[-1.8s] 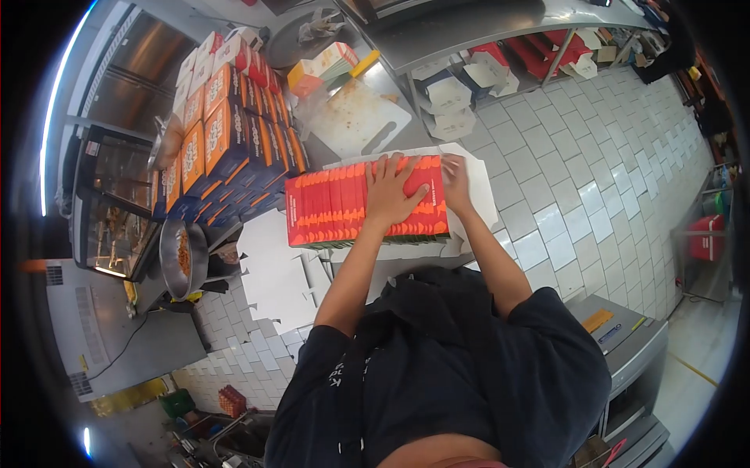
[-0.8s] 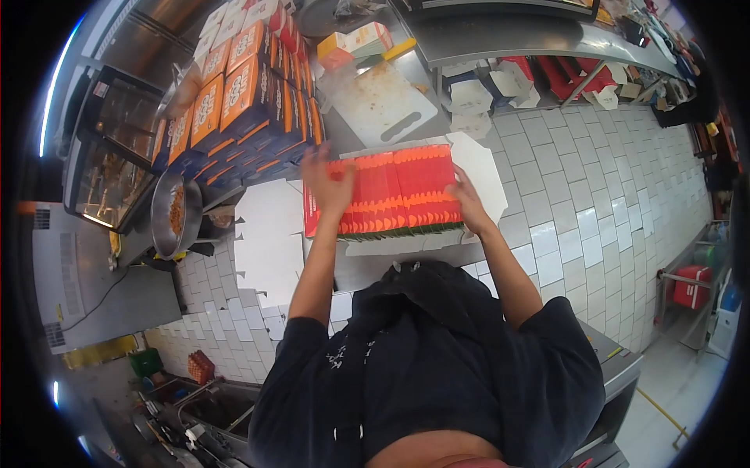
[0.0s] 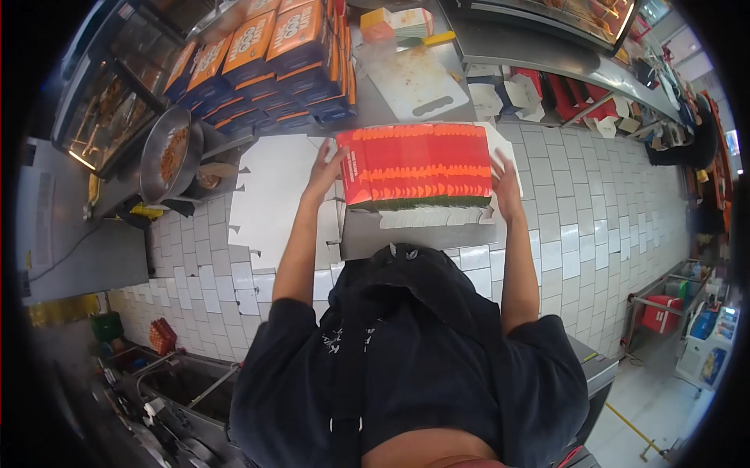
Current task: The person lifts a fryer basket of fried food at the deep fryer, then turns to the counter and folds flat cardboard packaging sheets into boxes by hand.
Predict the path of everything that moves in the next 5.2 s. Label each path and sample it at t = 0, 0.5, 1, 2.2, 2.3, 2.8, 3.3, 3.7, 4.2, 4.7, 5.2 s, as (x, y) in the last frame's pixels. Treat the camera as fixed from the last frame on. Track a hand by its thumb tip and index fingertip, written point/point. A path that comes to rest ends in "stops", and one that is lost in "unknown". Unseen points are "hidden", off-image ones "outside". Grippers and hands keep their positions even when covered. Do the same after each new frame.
red, green and white cardboard box sheet: (279, 197) (279, 197) (295, 199) (233, 169) (236, 158) (211, 166) (245, 156) (298, 194) (298, 212) (282, 201) (287, 222)
left hand: (348, 147)/(325, 135) (365, 160)/(346, 135) (328, 245)/(313, 214) (202, 215)/(221, 202) (209, 206)/(232, 190) (204, 212)/(232, 185) (248, 218)/(251, 186) (250, 246)/(262, 231) (246, 241)/(223, 188) (188, 267)/(167, 223) (239, 261)/(222, 230)
right hand: (510, 160)/(494, 151) (479, 131)/(461, 136) (498, 189)/(502, 177) (277, 263)/(234, 252) (276, 267)/(229, 244) (251, 249)/(221, 217) (250, 224)/(243, 181) (270, 244)/(268, 201) (263, 272)/(264, 246) (300, 241)/(305, 242) (339, 211)/(333, 217)

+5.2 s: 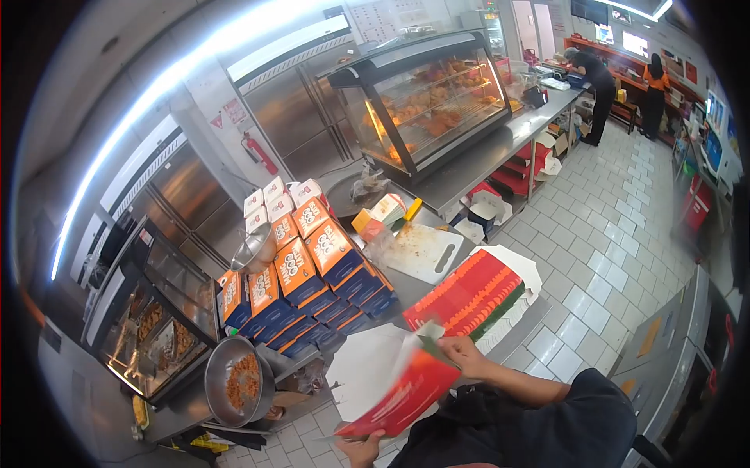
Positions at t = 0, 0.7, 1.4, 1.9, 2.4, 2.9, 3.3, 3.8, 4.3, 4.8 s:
red, green and white cardboard box sheet: (398, 388) (407, 416) (388, 411) (365, 396) (369, 371) (378, 370) (332, 375) (352, 366) (428, 307) (492, 259)
left hand: (379, 426)/(349, 411) (404, 435)/(402, 403) (377, 413)/(334, 371) (350, 421)/(339, 411) (383, 411)/(369, 415) (393, 420)/(370, 391) (341, 402)/(335, 387) (338, 390)/(343, 371) (418, 339)/(411, 323) (481, 278)/(471, 275)
right hand: (446, 340)/(441, 351) (409, 422)/(403, 413) (397, 413)/(393, 406) (389, 397)/(403, 399) (392, 405)/(403, 398) (387, 403)/(399, 398) (399, 404)/(367, 381) (396, 387)/(377, 377) (482, 324)/(470, 308) (538, 281)/(529, 277)

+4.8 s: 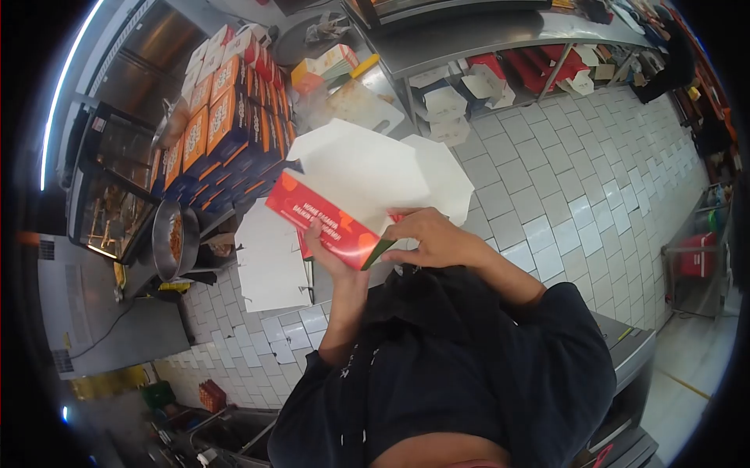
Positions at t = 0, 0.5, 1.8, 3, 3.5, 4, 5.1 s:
stack of nested red cardboard boxes: (377, 228) (359, 201) (359, 204) (326, 220) stops
red, green and white cardboard box sheet: (343, 197) (432, 169) (425, 177) hidden hidden hidden hidden
red, green and white cardboard box sheet: (272, 260) (272, 260) (272, 260) (272, 260) (260, 258) (248, 264) (221, 260)
left hand: (311, 221)/(322, 202) (402, 155)/(390, 144) (398, 153)/(389, 146) (291, 258)/(263, 253) (271, 279)/(276, 278) (232, 277)/(239, 272) (213, 301)/(225, 283)
right hand: (389, 257)/(381, 244) (434, 211)/(426, 212) (402, 157)/(402, 148) (470, 200)/(473, 189) (353, 206)/(357, 188) (254, 302)/(234, 282) (238, 298)/(215, 269)

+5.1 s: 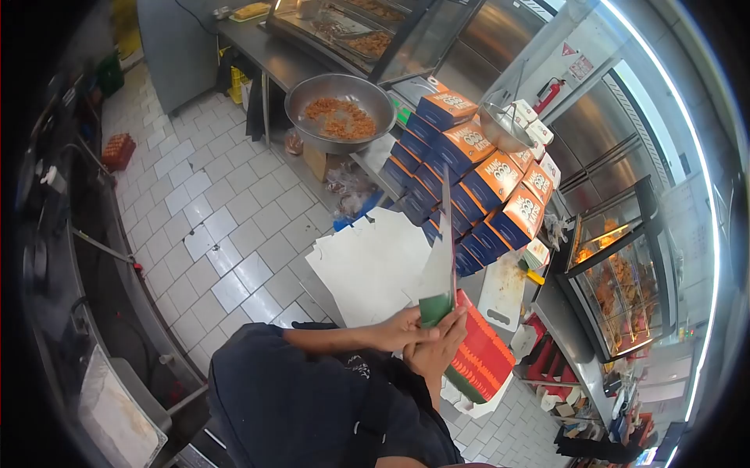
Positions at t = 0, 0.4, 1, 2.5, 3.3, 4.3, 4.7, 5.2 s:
red, green and white cardboard box sheet: (438, 281) (440, 310) (433, 334) (407, 281) (346, 321) (406, 291) (430, 307) (474, 333)
left hand: (436, 323)/(449, 321) (414, 312)/(423, 291) (420, 330)/(437, 289) (383, 324)/(372, 256) (342, 351)/(358, 350) (414, 293)/(413, 256) (422, 317)/(428, 285) (450, 363)/(455, 347)
right hand: (416, 325)/(460, 305) (432, 335)/(482, 300) (424, 336)/(442, 337) (455, 317)/(447, 304) (380, 354)/(390, 341) (435, 349)/(427, 350) (446, 368)/(449, 376) (466, 379)/(469, 395)

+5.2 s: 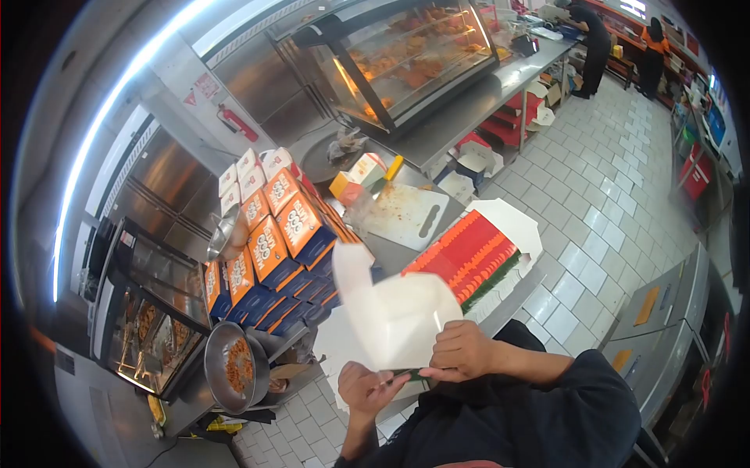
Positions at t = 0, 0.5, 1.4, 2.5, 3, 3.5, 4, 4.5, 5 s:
stack of nested red cardboard boxes: (464, 262) (464, 262) (455, 271) (460, 266) (463, 263) (458, 268) (454, 276) (447, 281) (447, 281)
red, green and white cardboard box sheet: (398, 322) (448, 278) (516, 188) (501, 223) (503, 225) (498, 222) hidden hidden hidden
red, green and white cardboard box sheet: (340, 349) (340, 349) (340, 349) (340, 349) (340, 349) (340, 349) (340, 349) (340, 349) (358, 355)
left hand: (411, 373)/(386, 376) (440, 325)/(431, 306) (491, 216)/(470, 204) (488, 216)/(470, 208) (489, 217)/(471, 208) (397, 297)/(373, 306) (405, 285)/(391, 281) (388, 327)/(363, 325) (382, 366)/(383, 364)
right hand: (422, 373)/(446, 366) (458, 324)/(474, 317) (526, 215)/(519, 216) (499, 205)/(494, 196) (501, 194)/(487, 196) (512, 233)/(498, 226) (486, 203)/(475, 205) (511, 222)/(498, 219) (515, 247)/(516, 236)

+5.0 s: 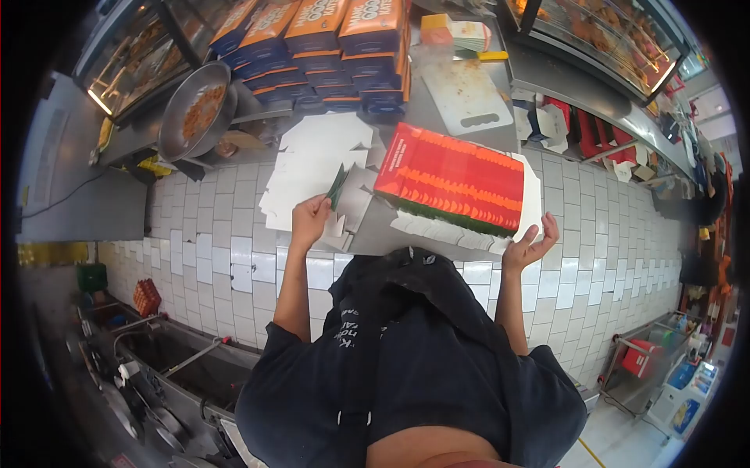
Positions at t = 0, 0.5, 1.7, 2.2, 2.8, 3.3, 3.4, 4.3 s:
red, green and white cardboard box sheet: (316, 172) (304, 178) (286, 144) (272, 136) (298, 148) (329, 194) (334, 197) (338, 199)
left hand: (329, 200)/(331, 199) (288, 196)/(286, 184) (270, 173)/(289, 161) (281, 185)/(308, 165) (293, 182)/(298, 157) (277, 202)/(272, 164) (281, 198)/(264, 157) (288, 250)/(288, 226)
right hand: (535, 224)/(543, 217) (325, 252)/(316, 199) (317, 226)/(287, 193) (305, 211)/(287, 171) (307, 195)/(308, 151) (306, 196)/(307, 176) (308, 192)/(310, 174) (450, 169)/(433, 160)

